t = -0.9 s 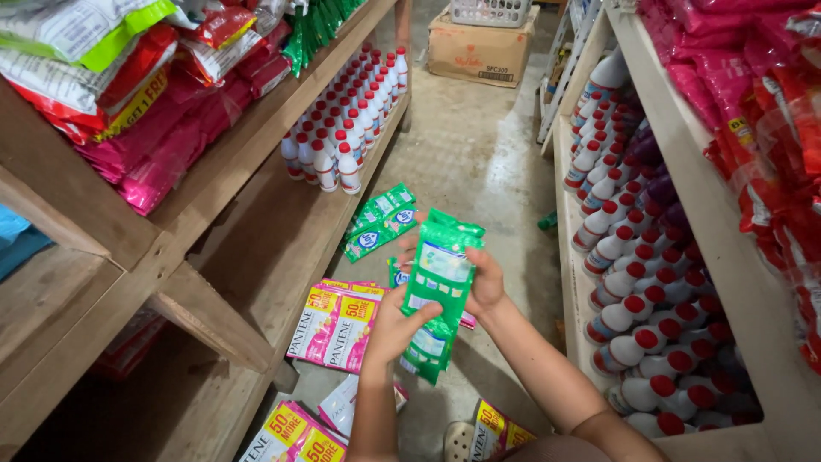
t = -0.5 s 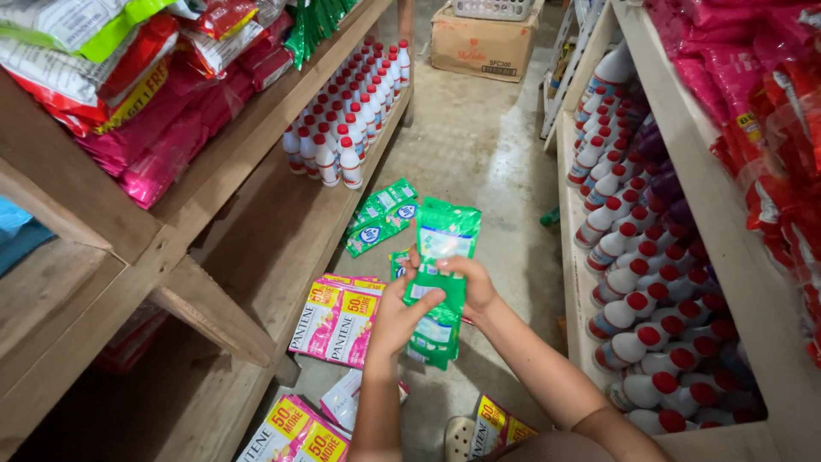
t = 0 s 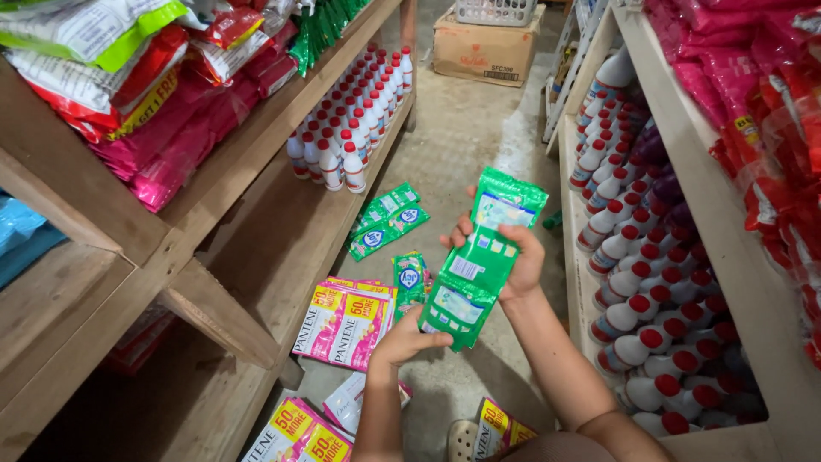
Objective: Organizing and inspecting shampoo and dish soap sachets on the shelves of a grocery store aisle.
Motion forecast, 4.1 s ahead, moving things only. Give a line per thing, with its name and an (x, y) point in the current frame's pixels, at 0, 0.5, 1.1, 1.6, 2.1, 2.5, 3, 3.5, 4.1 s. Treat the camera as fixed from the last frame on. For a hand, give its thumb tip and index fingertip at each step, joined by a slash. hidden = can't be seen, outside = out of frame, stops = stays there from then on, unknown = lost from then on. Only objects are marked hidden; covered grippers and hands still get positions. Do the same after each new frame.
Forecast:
stack of green Joy sachet strips: (482, 259) (496, 250) (480, 251) (420, 260) (423, 278) (487, 251) (490, 240) (451, 287) (490, 325)
left hand: (451, 340)/(454, 313) (449, 330)/(458, 314) (430, 308)/(437, 287) (388, 279)/(381, 260) (426, 316)/(447, 307) (453, 322)/(493, 302) (457, 300)/(420, 251) (440, 309)/(438, 291) (487, 333)/(482, 324)
right hand: (504, 228)/(470, 190) (524, 214)/(491, 177) (520, 209)/(492, 178) (469, 222)/(447, 222) (432, 243)/(403, 260) (508, 201)/(476, 196) (518, 212)/(474, 179) (468, 239)/(433, 222) (498, 281)/(490, 283)

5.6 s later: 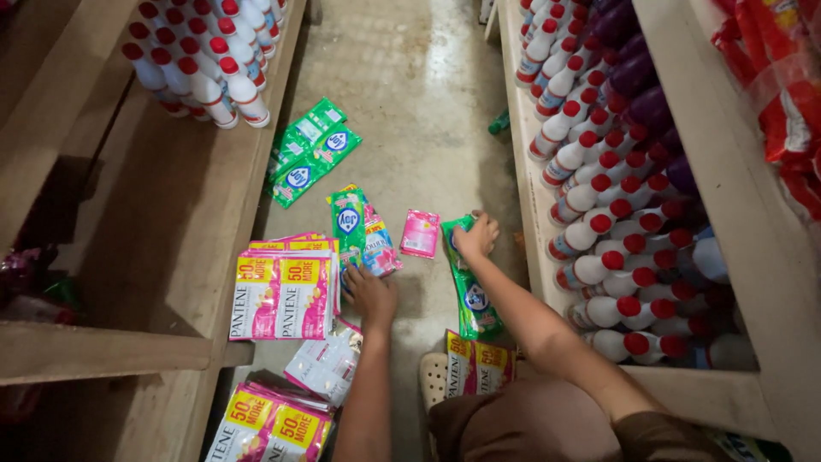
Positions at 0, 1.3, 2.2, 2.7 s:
stack of green Joy sachet strips: (471, 278) (479, 321) stops
green Joy sachet strip: (350, 236) (407, 256) (424, 230) (416, 237)
left hand: (388, 281)/(357, 264) (389, 287)/(378, 258) (358, 274)/(359, 263) (345, 270)/(365, 248)
right hand: (458, 227)/(476, 212) (418, 180)/(402, 180) (455, 148)/(440, 128) (446, 151)/(432, 148)

